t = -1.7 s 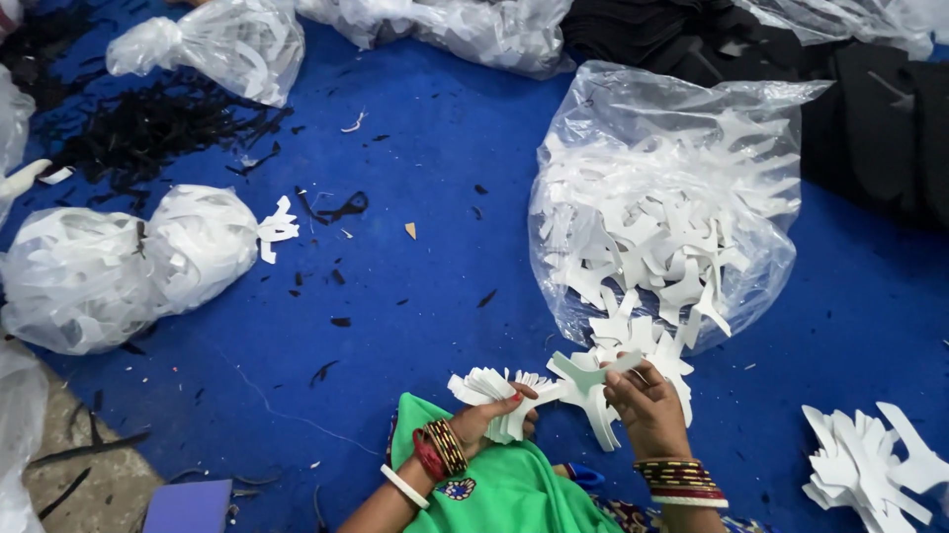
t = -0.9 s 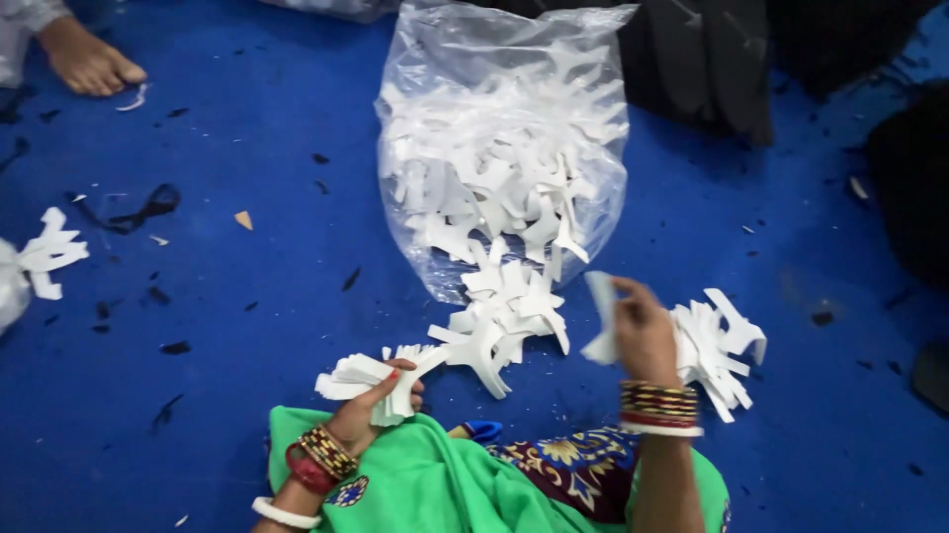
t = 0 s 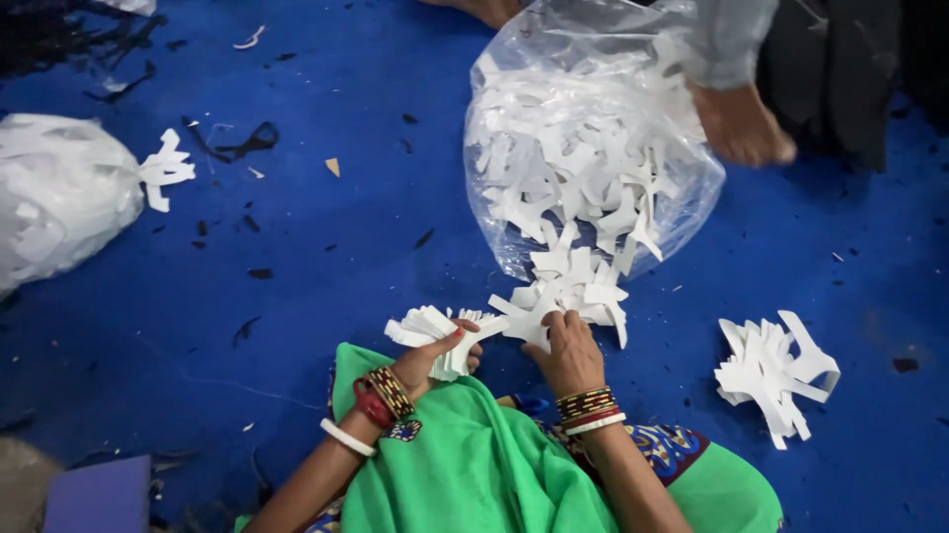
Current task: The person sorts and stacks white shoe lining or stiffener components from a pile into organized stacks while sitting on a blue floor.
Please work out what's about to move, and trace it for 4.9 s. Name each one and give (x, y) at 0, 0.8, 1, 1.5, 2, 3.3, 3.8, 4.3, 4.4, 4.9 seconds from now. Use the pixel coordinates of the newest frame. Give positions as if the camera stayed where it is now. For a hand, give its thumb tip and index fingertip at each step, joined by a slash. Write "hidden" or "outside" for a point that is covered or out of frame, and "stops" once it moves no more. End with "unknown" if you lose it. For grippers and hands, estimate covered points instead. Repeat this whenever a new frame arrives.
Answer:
white Y-shaped lining piece: (529, 320) (526, 315) (513, 323) (519, 319) (495, 353) hidden hidden hidden hidden hidden
white Y-shaped lining piece: hidden hidden hidden hidden hidden (534, 310) (507, 328) (473, 343) (467, 342) hidden
left hand: (460, 329)/(477, 330) (453, 327)/(469, 328) (450, 331)/(469, 322) (460, 338)/(478, 336) (470, 346)/(492, 334) (459, 339)/(473, 331) (460, 339)/(480, 328) (456, 334)/(475, 328) (453, 330)/(474, 323) (460, 340)/(483, 330)
right hand: (526, 348)/(546, 328) (541, 335)/(534, 332) (530, 343)/(525, 337) (544, 322)/(542, 313) (503, 342)/(498, 332) (542, 333)/(527, 310) (532, 327)/(529, 330) (490, 344)/(496, 352) (514, 340)/(517, 343) (506, 345)/(509, 334)

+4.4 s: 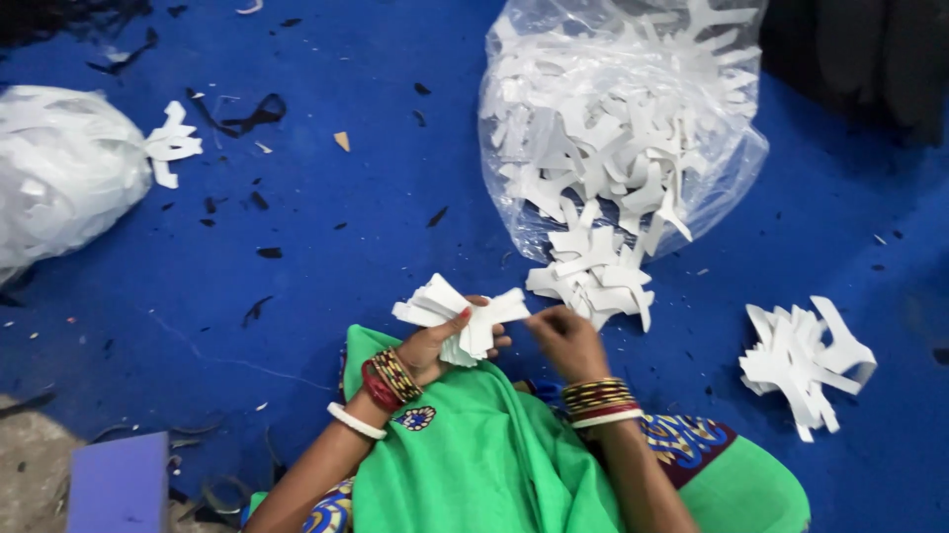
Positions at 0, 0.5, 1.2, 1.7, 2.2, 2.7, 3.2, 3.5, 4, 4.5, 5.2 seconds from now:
white Y-shaped lining piece: hidden hidden (604, 305) (594, 305) (502, 327) (673, 272) hidden hidden hidden hidden hidden
white Y-shaped lining piece: hidden hidden hidden hidden hidden hidden hidden (614, 290) (649, 288) (814, 336) hidden
white Y-shaped lining piece: hidden hidden hidden hidden hidden hidden hidden hidden hidden (594, 298) (578, 276)
right hand: (530, 321)/(532, 324) (523, 326)/(526, 315) (754, 338)/(777, 332) (621, 310)/(641, 284) (539, 341)/(525, 324) (709, 303)/(701, 277) (655, 307)/(659, 294) (633, 306)/(628, 280) (662, 294)/(666, 284) (802, 351)/(838, 344) (555, 299)/(586, 267)

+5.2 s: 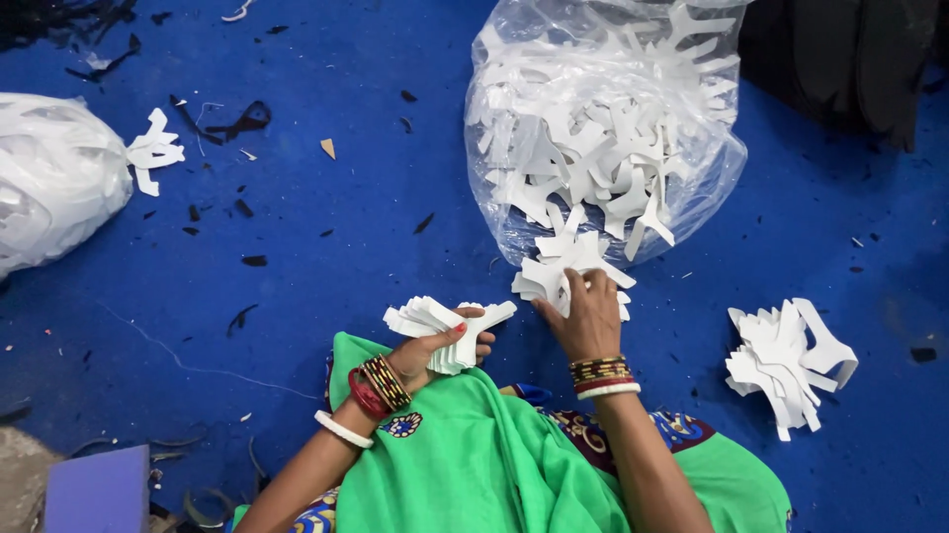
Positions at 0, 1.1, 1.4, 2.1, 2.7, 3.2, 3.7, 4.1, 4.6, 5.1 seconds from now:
white Y-shaped lining piece: hidden (600, 266) (633, 262) (581, 292) (490, 336) (475, 342) hidden hidden hidden hidden
white Y-shaped lining piece: hidden hidden hidden hidden (604, 268) (595, 267) (611, 272) (609, 308) stops
left hand: (462, 327)/(481, 313) (464, 318)/(483, 306) (462, 318)/(481, 307) (460, 322)/(478, 310) (476, 343)/(491, 315) (457, 318)/(478, 329) (460, 327)/(465, 339) (454, 319)/(469, 337) (470, 337)/(479, 328) (468, 333)/(477, 318)
right hand: (539, 301)/(569, 269) (571, 292)/(598, 283) (629, 278)/(651, 282) (592, 303)/(593, 294) (488, 345)/(480, 328) (606, 280)/(615, 260) (623, 291)/(632, 274) (615, 319)/(614, 335) (590, 330)/(610, 311) (613, 311)/(609, 309)

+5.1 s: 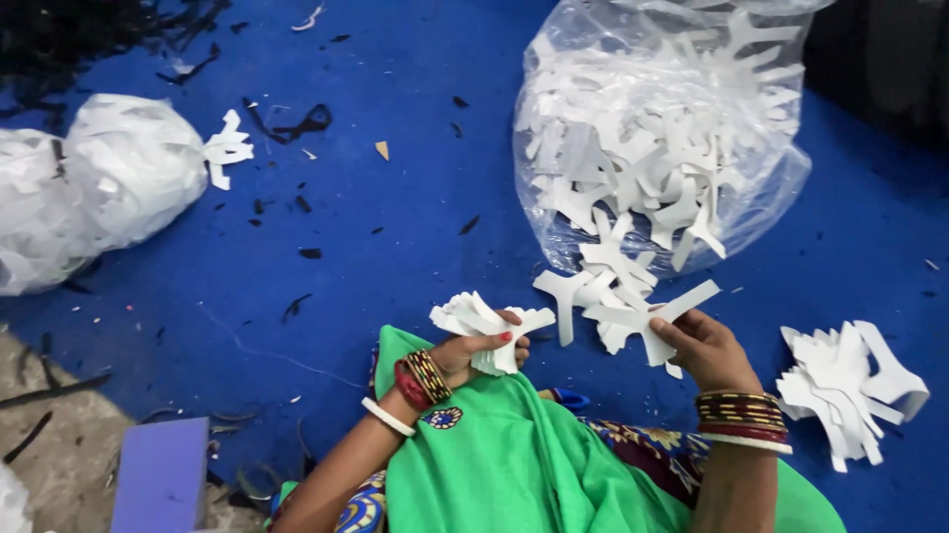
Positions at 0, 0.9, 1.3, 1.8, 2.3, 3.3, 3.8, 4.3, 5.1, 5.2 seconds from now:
white Y-shaped lining piece: (652, 321) (840, 366) hidden hidden hidden hidden hidden hidden hidden hidden
white Y-shaped lining piece: hidden (659, 319) (653, 313) (692, 291) (547, 333) hidden hidden hidden hidden hidden
white Y-shaped lining piece: hidden hidden hidden (630, 315) (630, 315) (617, 315) (823, 369) (851, 369) hidden hidden
white Y-shaped lining piece: hidden hidden hidden hidden hidden hidden (623, 318) (638, 311) (838, 353) (837, 351)
right hand: (658, 322)/(654, 320) (768, 337)/(821, 323) (653, 337)/(664, 307) (711, 317)/(710, 301) (579, 345)/(565, 329) (627, 347)/(636, 335) (834, 381)/(839, 360) (613, 327)/(636, 308) (788, 361)/(831, 376) (792, 363)/(828, 377)

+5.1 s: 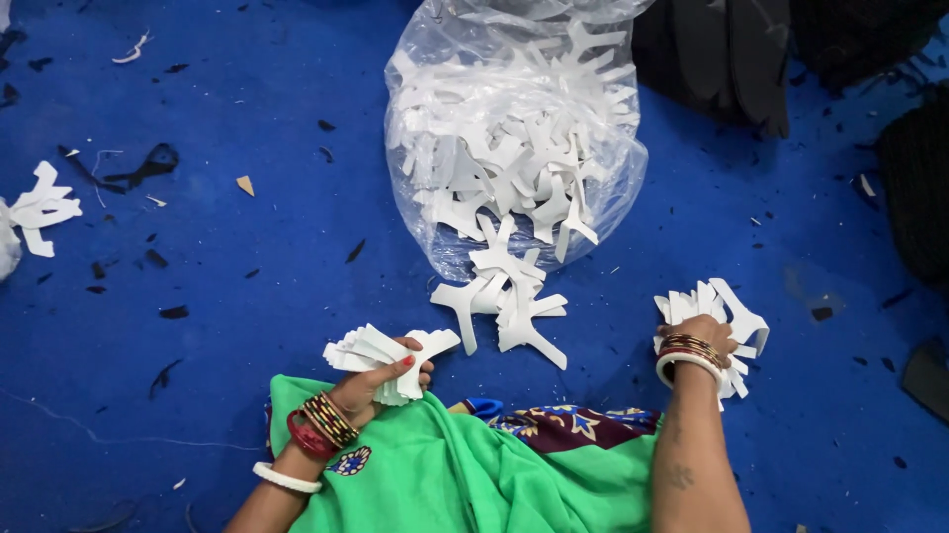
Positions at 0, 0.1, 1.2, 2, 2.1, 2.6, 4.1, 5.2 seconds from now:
white Y-shaped lining piece: (523, 332) (523, 332) (411, 370) hidden hidden hidden hidden hidden
white Y-shaped lining piece: hidden hidden (513, 315) (480, 318) (444, 337) (660, 314) hidden hidden
white Y-shaped lining piece: hidden hidden hidden hidden hidden hidden (507, 301) (667, 318)
left hand: (412, 359)/(420, 349) (410, 359)/(419, 348) (386, 342)/(417, 353) (400, 359)/(414, 347) (397, 358)/(419, 342) (401, 365)/(420, 353) (405, 375)/(415, 358) (406, 373)/(413, 357)
right hand: (660, 328)/(695, 333) (664, 329)/(693, 335) (508, 328)/(523, 318) (497, 338)/(496, 313) (472, 353)/(464, 334) (688, 331)/(686, 312) (495, 310)/(518, 294) (651, 324)/(674, 312)

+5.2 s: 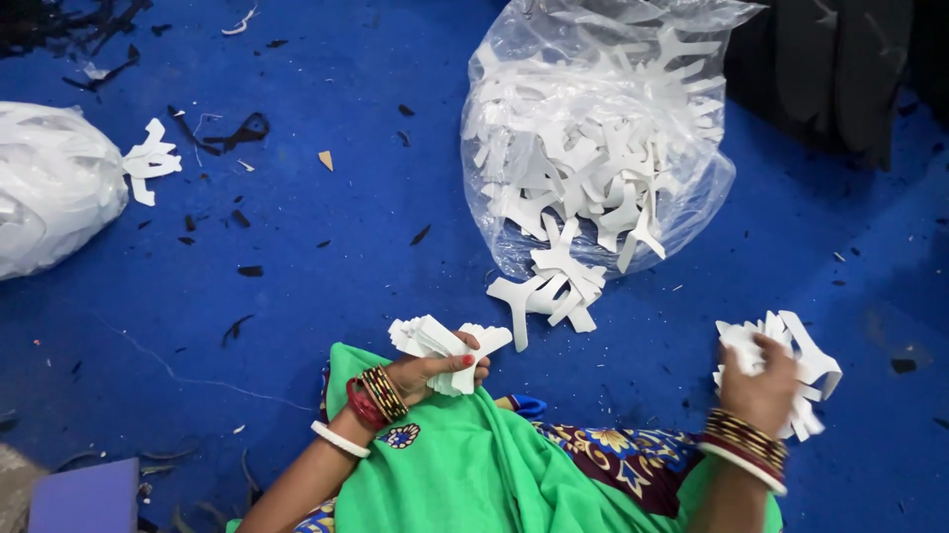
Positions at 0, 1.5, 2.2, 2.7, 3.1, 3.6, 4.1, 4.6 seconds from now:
white Y-shaped lining piece: hidden (569, 303) (769, 339) hidden hidden hidden hidden hidden
white Y-shaped lining piece: hidden hidden (544, 307) (543, 308) (572, 311) (623, 310) (760, 361) (760, 361)
white Y-shaped lining piece: hidden hidden hidden (559, 259) (559, 259) (559, 259) (559, 259) (613, 230)
right hand: (730, 349)/(757, 340) (569, 324)/(568, 303) (741, 324)/(750, 316) (539, 323)/(558, 313) (577, 334)/(577, 320) (655, 328)/(641, 311) (588, 294)/(600, 278) (591, 262)/(595, 259)

